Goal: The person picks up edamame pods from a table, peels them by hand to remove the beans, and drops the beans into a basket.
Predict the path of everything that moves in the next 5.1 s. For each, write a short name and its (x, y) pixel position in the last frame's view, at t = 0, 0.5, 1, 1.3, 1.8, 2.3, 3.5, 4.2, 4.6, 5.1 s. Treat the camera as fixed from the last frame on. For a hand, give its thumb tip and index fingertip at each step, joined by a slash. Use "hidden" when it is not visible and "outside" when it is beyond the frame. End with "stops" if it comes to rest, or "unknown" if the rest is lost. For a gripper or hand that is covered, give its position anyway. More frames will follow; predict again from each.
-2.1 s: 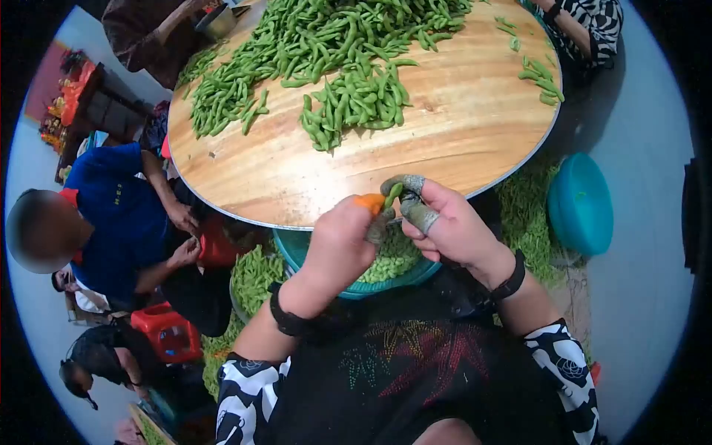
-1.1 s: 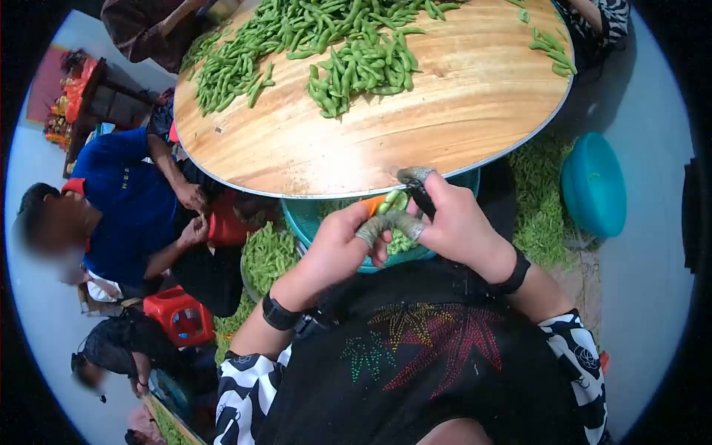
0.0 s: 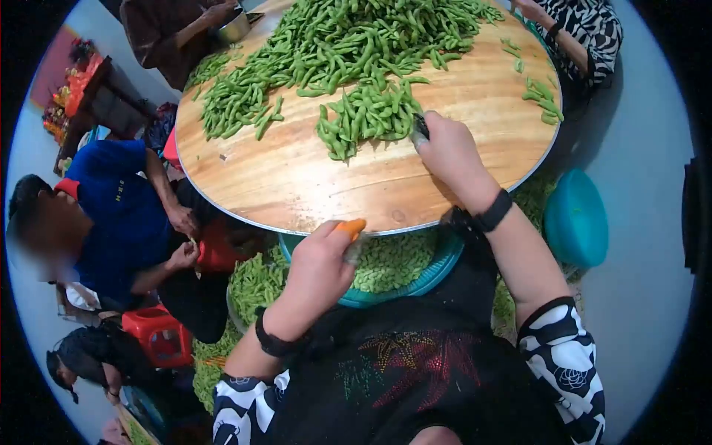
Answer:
small black knife: (421, 127) (429, 124) (458, 130) (470, 153) (447, 190) (428, 225) (419, 249) (422, 253) (470, 247) (421, 260)
green edamame pod: hidden hidden (429, 133) (433, 168) (426, 182) (408, 226) (399, 269) (397, 276) (443, 255) hidden
left hand: (357, 239)/(361, 222) (392, 189)/(397, 177) (396, 181)/(408, 158) (423, 188)/(428, 174) (420, 203)/(421, 197) (406, 244)/(406, 237) (397, 276)/(399, 282) (390, 256)/(400, 273) (366, 250)/(373, 250) (388, 271)/(391, 275)
right hand: (418, 135)/(427, 131) (427, 132)/(433, 126) (445, 140)/(454, 139) (455, 165)/(452, 157) (452, 210)/(429, 179) (427, 233)/(406, 220) (404, 258)/(407, 266) (409, 256)/(409, 262) (454, 251)/(455, 246) (413, 269)/(419, 260)

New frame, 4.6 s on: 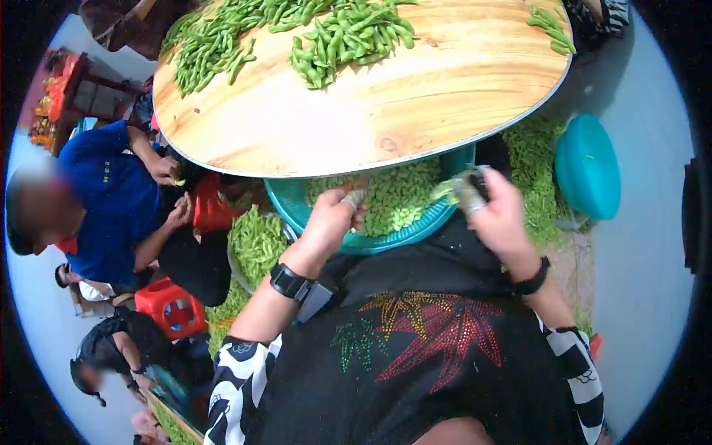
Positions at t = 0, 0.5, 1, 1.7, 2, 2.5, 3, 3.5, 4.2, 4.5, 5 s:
small black knife: (477, 181) (418, 197) (397, 181) (410, 28) (410, 65) (418, 133) (423, 138) (424, 153) (422, 193) (418, 188) (416, 191)
green edamame pod: hidden hidden hidden hidden (390, 78) (386, 121) (397, 129) (403, 156) (394, 196) (377, 196) hidden
left hand: (358, 189)/(366, 189) (383, 212)/(387, 216) (372, 204)/(376, 210) (270, 212)/(256, 228) (327, 146)/(326, 136) (376, 131)/(390, 132) (387, 145)/(391, 143) (385, 156)/(403, 174) (384, 217)/(395, 220) (372, 221)/(380, 226) (386, 222)/(389, 240)
right hand: (458, 186)/(460, 181) (409, 208)/(416, 197) (380, 194)/(378, 198) (402, 39)/(419, 36) (394, 83)/(402, 68) (427, 157)/(395, 112) (431, 160)/(397, 118) (424, 157)/(395, 150) (406, 196)/(400, 172) (415, 207)/(427, 195) (398, 211)/(395, 211)

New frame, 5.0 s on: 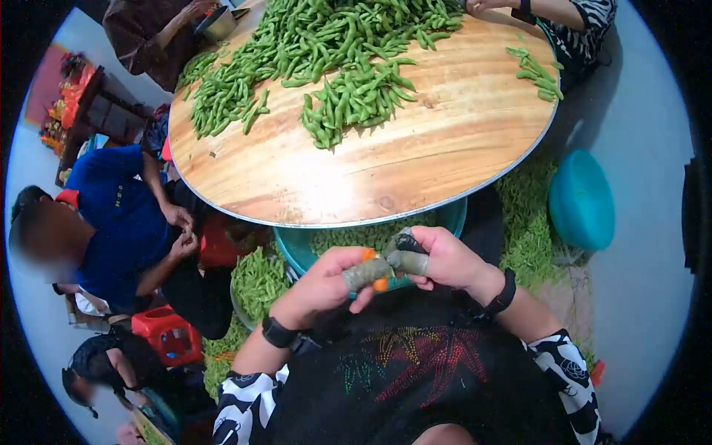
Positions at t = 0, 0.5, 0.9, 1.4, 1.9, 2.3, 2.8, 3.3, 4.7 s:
small black knife: (409, 244) (373, 86) (440, 131) (427, 176) (420, 216) (413, 220) (407, 241) (403, 241) (413, 176)
green edamame pod: hidden hidden (401, 131) (405, 169) (404, 217) (395, 220) (385, 259) (369, 269) hidden
left hand: (382, 272)/(385, 286) (307, 262)/(297, 260) (367, 185)/(364, 171) (401, 194)/(410, 198) (396, 238)/(406, 252) (383, 247)/(384, 236) (377, 274)/(377, 284) (358, 282)/(363, 289) (385, 191)/(395, 185)
right hand: (394, 261)/(391, 261) (361, 96)/(378, 90) (414, 120)/(420, 132) (428, 188)/(408, 173) (415, 220)/(390, 214) (418, 238)/(393, 223) (391, 261)/(399, 243) (394, 251)/(394, 236) (418, 188)/(397, 161)

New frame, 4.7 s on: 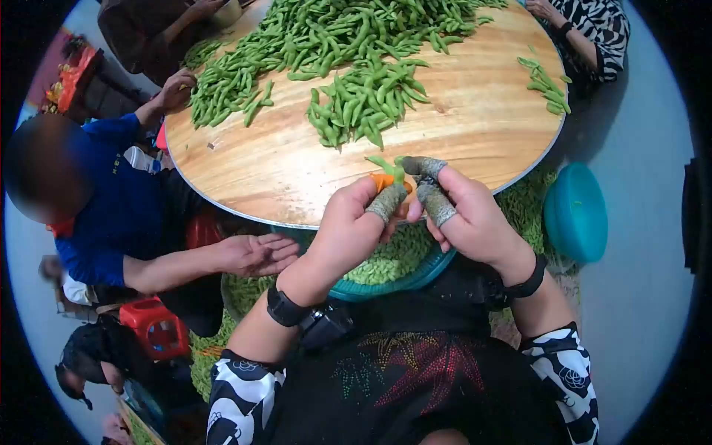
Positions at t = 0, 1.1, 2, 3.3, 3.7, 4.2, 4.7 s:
small black knife: (427, 184) (427, 210) (428, 235) (425, 236) (421, 243) (415, 243) (519, 215)
green edamame pod: (398, 176) (413, 208) (414, 237) (398, 258) (401, 248) (386, 246) hidden
left hand: (397, 197)/(406, 191) (403, 227)/(406, 230) (406, 246)/(398, 238) (387, 251)/(396, 271) (392, 252)/(391, 260) (379, 255)/(391, 250) (374, 270)/(379, 254)
right hand: (432, 197)/(412, 167) (428, 217)/(405, 200) (432, 245)/(410, 236) (414, 256)/(406, 253) (409, 258)/(403, 253) (401, 257)/(408, 243) (510, 219)/(520, 215)

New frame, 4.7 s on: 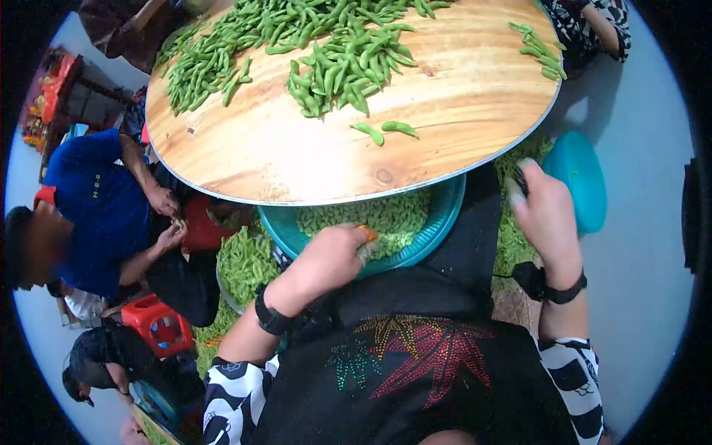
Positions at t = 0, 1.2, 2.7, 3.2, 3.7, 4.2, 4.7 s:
small black knife: (521, 181) (424, 183) (420, 208) (400, 215) (388, 216) (375, 126) (420, 167)
green edamame pod: (400, 128) (399, 181) (389, 212) (370, 222) (368, 225) hidden hidden
green edamame pod: (369, 132) (369, 132) (369, 132) (369, 132) (369, 132) (367, 130) (366, 167)
left hand: (368, 245)/(372, 228) (387, 199)/(387, 187) (376, 227)/(387, 229) (350, 243)/(361, 234) (347, 248)/(365, 225) (245, 247)/(243, 222) (371, 182)/(378, 179)
right hand: (511, 185)/(521, 180) (428, 194)/(401, 166) (404, 226)/(404, 215) (405, 234)/(411, 216) (384, 237)/(389, 219) (381, 140)/(386, 129) (397, 177)/(400, 163)

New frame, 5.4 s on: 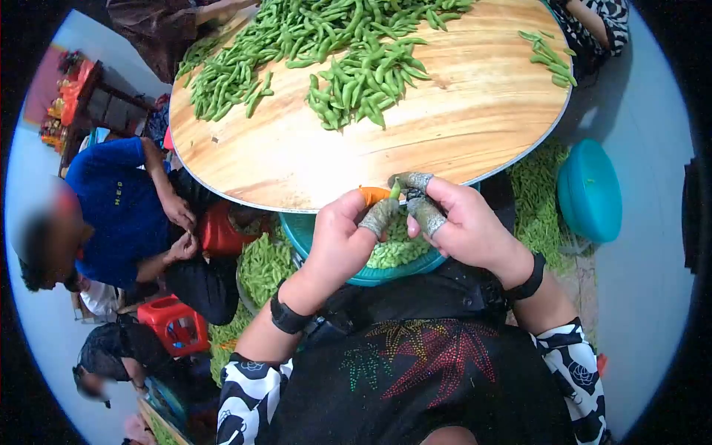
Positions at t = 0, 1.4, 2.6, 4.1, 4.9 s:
small black knife: (417, 198) (381, 109) (416, 181) (435, 191) (428, 190)
green edamame pod: hidden hidden (395, 177) (394, 193) (404, 194)
left hand: (390, 207)/(394, 203) (280, 243)/(275, 227) (388, 195)/(393, 190) (391, 216)/(395, 213) (389, 222)/(392, 218)
right hand: (419, 210)/(395, 183) (384, 123)/(392, 118) (420, 199)/(391, 175) (426, 208)/(412, 195) (411, 209)/(406, 202)

